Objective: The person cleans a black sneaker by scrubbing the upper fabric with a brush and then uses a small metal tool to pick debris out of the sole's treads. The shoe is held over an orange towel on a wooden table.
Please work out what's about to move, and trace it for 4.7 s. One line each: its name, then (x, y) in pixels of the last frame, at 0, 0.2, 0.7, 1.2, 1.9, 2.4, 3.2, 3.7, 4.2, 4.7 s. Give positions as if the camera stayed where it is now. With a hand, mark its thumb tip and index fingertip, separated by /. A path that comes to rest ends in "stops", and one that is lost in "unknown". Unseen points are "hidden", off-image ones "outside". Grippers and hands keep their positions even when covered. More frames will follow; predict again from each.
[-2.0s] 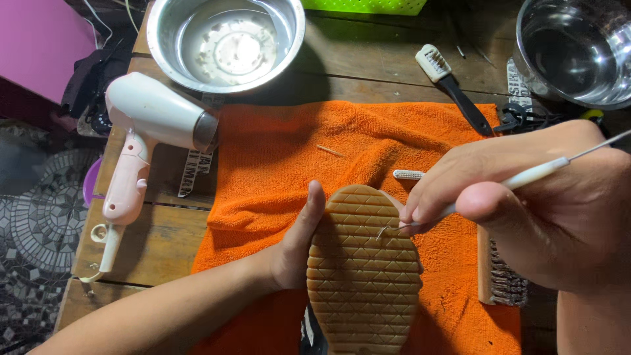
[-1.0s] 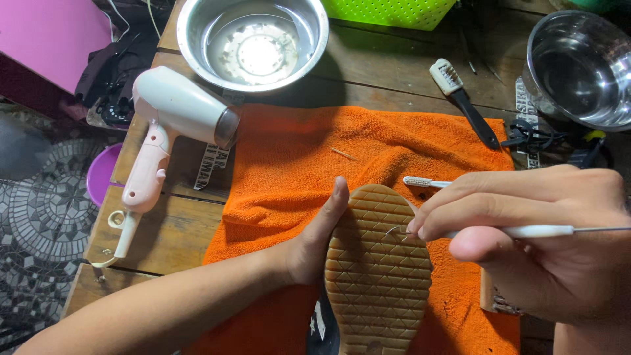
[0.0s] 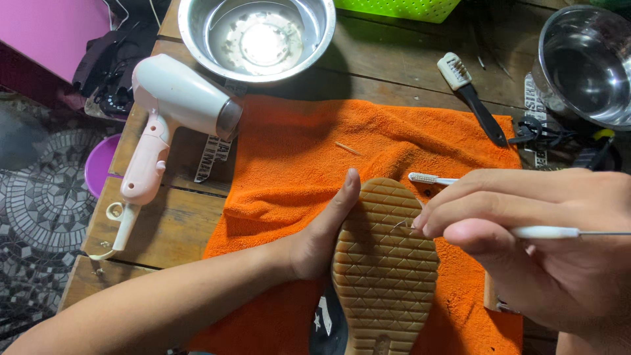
metal pick with white handle: (517, 233) (517, 184) (500, 235) (492, 244) (499, 252) (487, 266) (492, 263) (502, 263) (500, 265) (496, 265)
right hand: (466, 222)/(428, 229) (490, 171)/(435, 216) (461, 234)/(406, 233) (440, 237)/(401, 238) (449, 239)/(411, 236) (435, 245)/(403, 243) (435, 266)/(404, 247) (445, 253)/(412, 255) (436, 262)/(409, 256) (438, 249)/(414, 246)

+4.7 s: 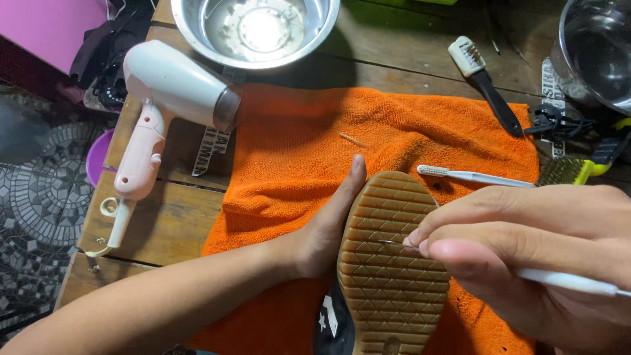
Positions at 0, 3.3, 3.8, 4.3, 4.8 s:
black sneaker with gum sole: (391, 277) (385, 306) (387, 314) stops
metal pick with white handle: (527, 274) hidden hidden hidden outside
left hand: (358, 157)/(435, 213) (366, 166)/(441, 223) (362, 167)/(439, 224) (370, 165)/(457, 225) (368, 166)/(449, 225)

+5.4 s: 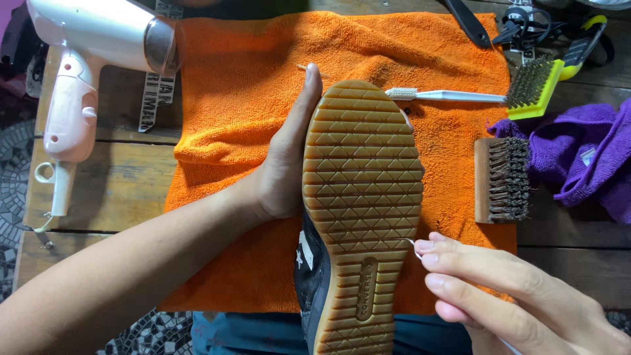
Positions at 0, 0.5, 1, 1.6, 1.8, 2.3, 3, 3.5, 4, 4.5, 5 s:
metal pick with white handle: (498, 337) (458, 315) (444, 317) (442, 318) (443, 319) (449, 333) (539, 270) (580, 295) (488, 312) (483, 310) (441, 331)
right hand: (450, 309)/(429, 275) (428, 320)/(422, 274) (432, 299)/(423, 283) (428, 302)/(418, 288) (435, 297)/(420, 284) (433, 309)/(430, 281) (492, 234)/(485, 236) (556, 281)/(524, 268) (452, 264)/(434, 247) (441, 260)/(424, 239) (420, 279)/(414, 261)

